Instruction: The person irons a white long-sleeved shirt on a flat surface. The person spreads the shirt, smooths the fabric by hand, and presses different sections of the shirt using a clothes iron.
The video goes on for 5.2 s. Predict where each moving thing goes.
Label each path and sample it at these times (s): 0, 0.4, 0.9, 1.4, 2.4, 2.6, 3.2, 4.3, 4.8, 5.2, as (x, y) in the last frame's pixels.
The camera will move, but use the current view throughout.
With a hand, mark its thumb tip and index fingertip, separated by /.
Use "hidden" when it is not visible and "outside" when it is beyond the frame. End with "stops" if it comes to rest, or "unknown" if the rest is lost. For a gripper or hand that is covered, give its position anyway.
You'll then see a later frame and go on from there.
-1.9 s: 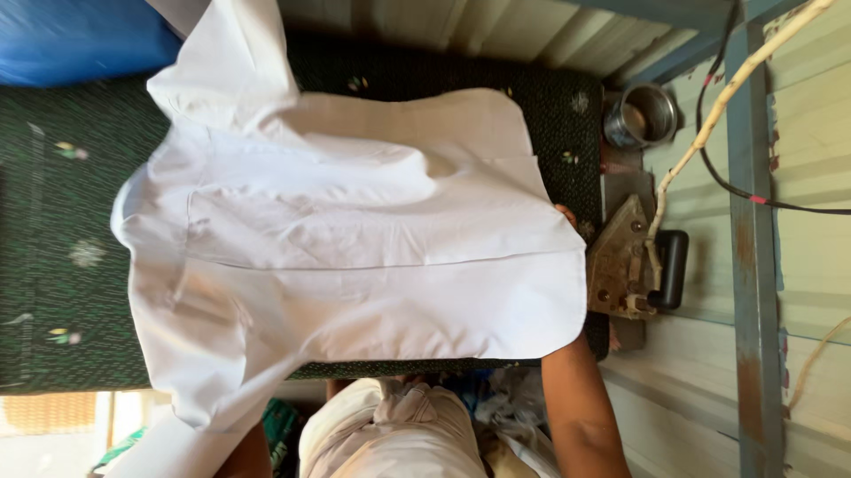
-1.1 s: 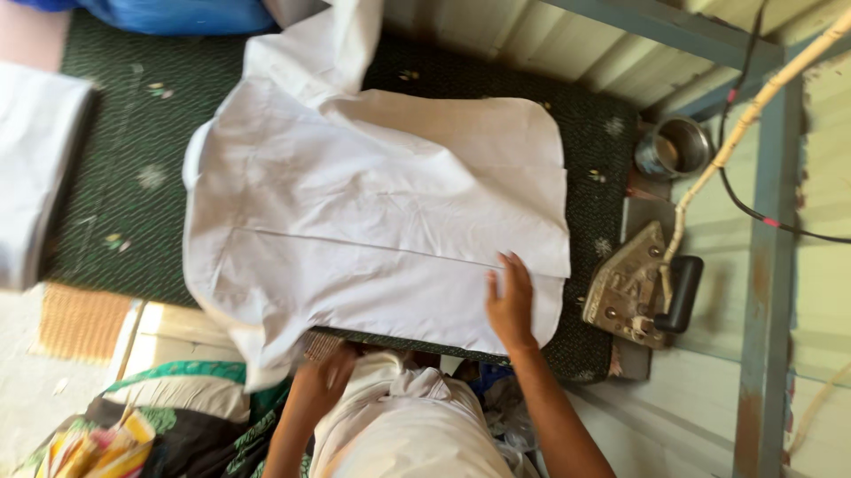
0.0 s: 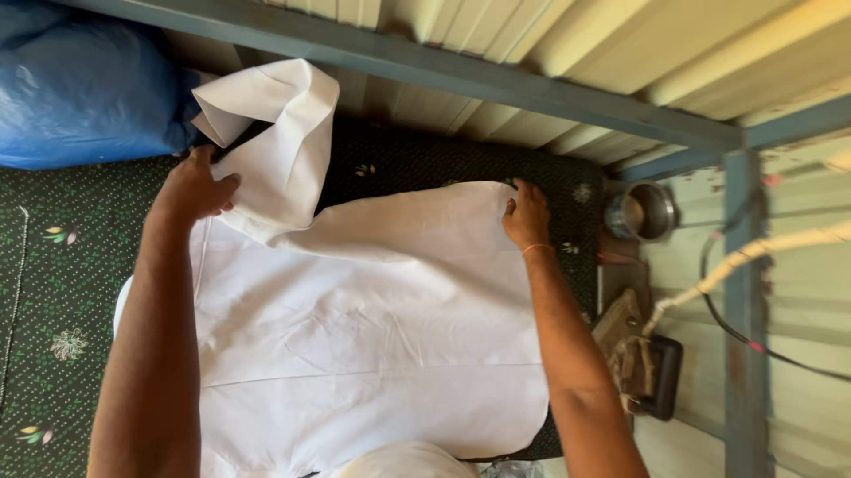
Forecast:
white long-sleeved shirt: (359, 319) (362, 301) (359, 296) (332, 310) (331, 304) (333, 307) (334, 305) (335, 309) (347, 318) (347, 318)
left hand: (232, 173)/(212, 150) (212, 146)/(207, 139) (342, 208)/(328, 179) (289, 340)/(260, 314) (131, 422)/(112, 425) (132, 424)/(118, 428) (138, 423)/(127, 422) (148, 460)/(149, 454) (168, 415)/(117, 414) (268, 310)/(222, 278)
right hand: (511, 201)/(517, 184) (534, 199)/(545, 193) (438, 208)/(444, 179) (456, 313)/(468, 292) (536, 299)/(538, 311) (536, 302)/(542, 311) (524, 315)/(546, 305) (526, 415)/(549, 412) (519, 402)/(538, 382) (487, 301)/(502, 272)

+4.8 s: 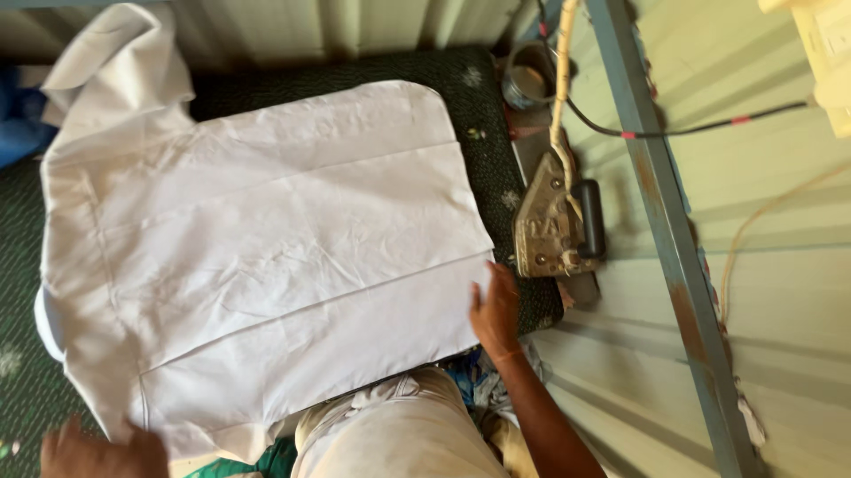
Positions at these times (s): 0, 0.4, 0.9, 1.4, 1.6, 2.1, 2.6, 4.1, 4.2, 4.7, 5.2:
white long-sleeved shirt: (266, 252) (266, 252) (266, 252) (266, 252) (266, 252) (266, 252) (301, 240) (279, 254) stops
left hand: (147, 366)/(98, 374) (207, 248)/(156, 230) (182, 233)/(139, 212) (228, 176)/(196, 165) (270, 135)/(242, 110) (307, 213)/(280, 187) (121, 359)/(110, 363) (286, 331)/(267, 314) (262, 333)/(230, 318) (206, 363)/(183, 365) (340, 409)/(350, 410)
right hand: (471, 280)/(485, 259) (417, 195)/(425, 164) (468, 143)/(465, 135) (357, 151)/(356, 134) (337, 140)/(334, 111) (368, 215)/(371, 180) (362, 288)/(361, 253) (418, 296)/(433, 264) (412, 284)/(427, 249) (515, 108)/(530, 94) (521, 47)/(542, 64)

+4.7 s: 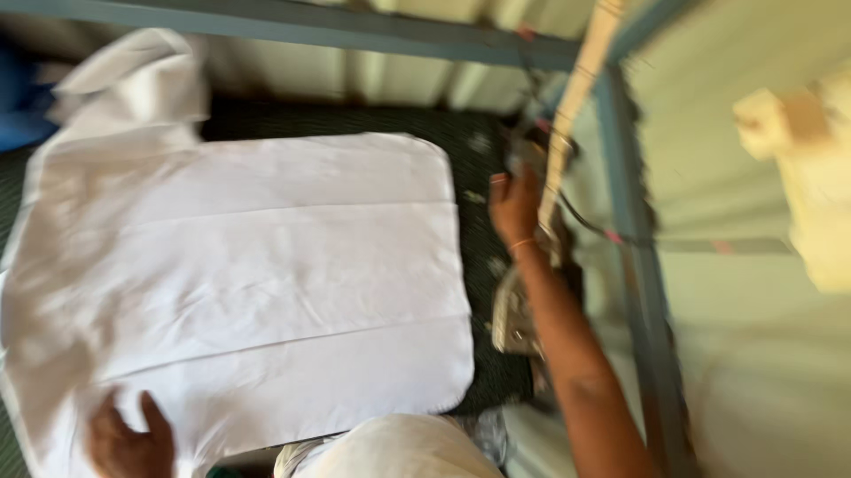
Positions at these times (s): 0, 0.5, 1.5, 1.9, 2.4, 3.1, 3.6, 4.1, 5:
left hand: (144, 398)/(119, 397) (282, 460)/(294, 461) (233, 455)/(226, 440) (206, 454)/(194, 448) (221, 468)/(213, 459) (246, 385)/(219, 348) (288, 352)/(286, 343) (284, 352)/(282, 346) (398, 352)/(381, 307)
right hand: (497, 174)/(513, 162) (510, 116)/(530, 133) (327, 246)/(340, 286) (229, 395)/(229, 408) (221, 427)/(205, 412) (359, 391)/(362, 356) (340, 343)/(353, 305) (452, 256)/(436, 252) (558, 349)/(580, 333)

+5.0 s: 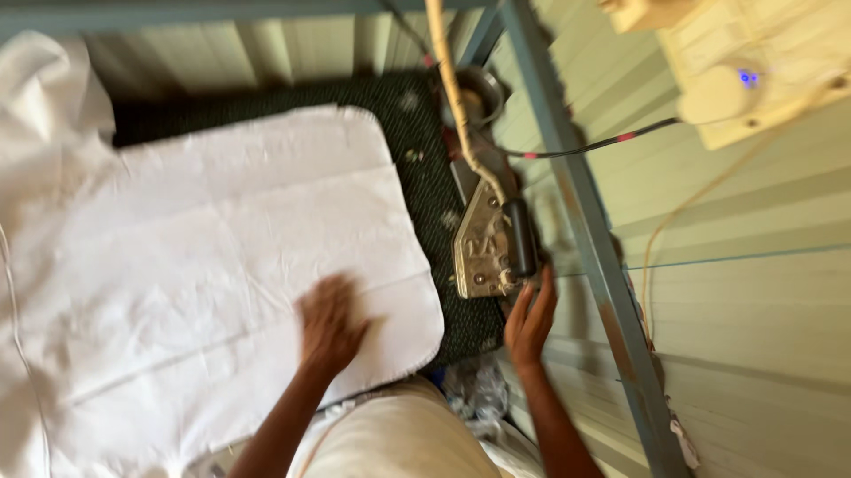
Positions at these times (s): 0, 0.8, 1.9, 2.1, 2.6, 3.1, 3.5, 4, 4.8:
white long-sleeved shirt: (199, 272) (199, 272) (199, 272) (199, 272) (199, 272) (206, 278) (210, 273) (211, 269) (257, 260)
metal clothes iron with black handle: (493, 244) (463, 262) (301, 283) (261, 269) (224, 292) (202, 299) (192, 308) (136, 314) (126, 281)
left hand: (374, 321)/(350, 283) (278, 406)/(279, 405) (200, 304)/(143, 293) (187, 293)/(156, 275) (128, 320)/(95, 298) (74, 388)/(46, 389) (18, 399)/(31, 401) (20, 407)/(34, 406) (83, 403)/(55, 407)
right hand: (522, 286)/(540, 266) (483, 225)/(483, 229) (278, 270)/(294, 248) (245, 257)/(266, 241) (202, 293)/(229, 271) (170, 296)/(206, 274) (161, 313)/(194, 287) (77, 316)/(119, 293) (418, 229)/(424, 198)

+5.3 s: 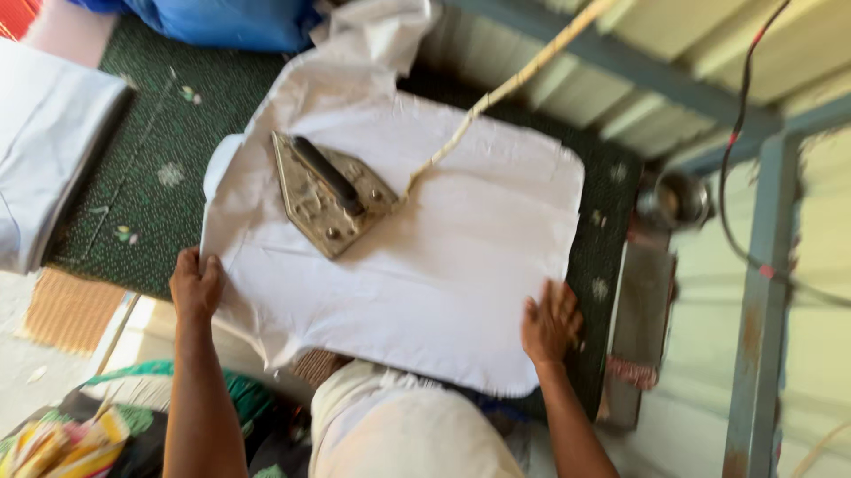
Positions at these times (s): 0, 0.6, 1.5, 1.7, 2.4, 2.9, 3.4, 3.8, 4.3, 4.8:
metal clothes iron with black handle: (330, 190) (316, 200) (336, 271) (334, 265) (333, 289) (304, 272) (304, 272) (304, 272) (285, 269) (363, 287)
left hand: (214, 256)/(206, 252) (207, 266)/(202, 261) (209, 269)/(205, 264) (211, 270)/(210, 268) (201, 262)/(201, 265) (176, 296)/(166, 286) (452, 392)/(453, 369) (406, 383)/(403, 370) (330, 340)/(366, 326) (326, 351)/(360, 340)
right hand: (526, 300)/(552, 283) (304, 182)/(309, 153) (291, 264)/(296, 236) (286, 259)/(292, 232) (261, 298)/(258, 269) (298, 273)/(298, 240) (536, 335)/(558, 305) (507, 321)/(513, 298) (232, 288)/(224, 254) (321, 309)/(312, 279)

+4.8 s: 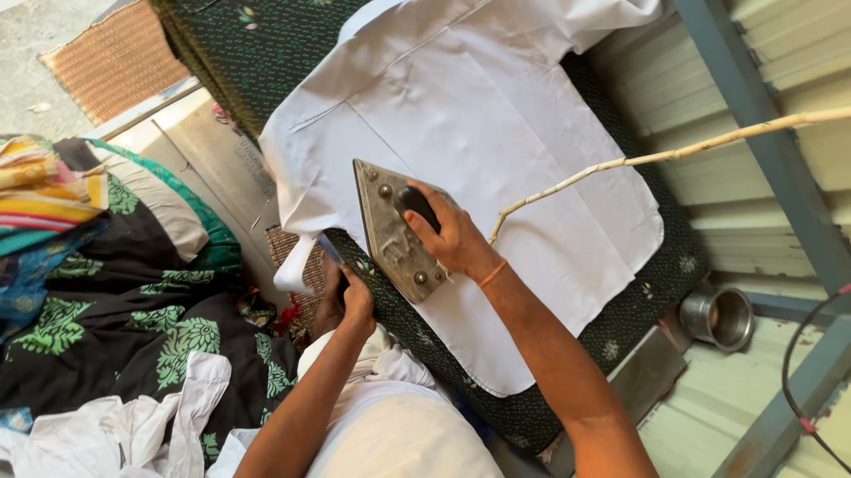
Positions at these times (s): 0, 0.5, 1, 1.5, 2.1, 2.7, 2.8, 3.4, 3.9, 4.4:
white long-sleeved shirt: (465, 179) (465, 179) (465, 179) (465, 179) (465, 179) (465, 179) (465, 179) (478, 180) (486, 156) (486, 156)
metal clothes iron with black handle: (406, 228) (461, 291) (479, 325) (489, 302) (510, 224) (500, 174) (502, 155) (487, 132) (471, 106) (461, 139)
left hand: (344, 264)/(374, 274) (354, 279)/(365, 287) (461, 217)/(446, 181) (438, 173)/(411, 132) (483, 125)/(482, 89) (486, 64)/(485, 25) (482, 54)/(485, 17) (488, 5)/outside (546, 61)/(549, 58) (552, 110)/(546, 104)
right hand: (410, 214)/(412, 182) (483, 294)/(483, 257) (505, 329)/(511, 319) (548, 282)/(543, 295) (576, 166)/(570, 188) (555, 85)/(559, 95) (556, 61)/(560, 76) (551, 32)/(565, 49) (629, 240)/(646, 230) (620, 210)/(635, 199)

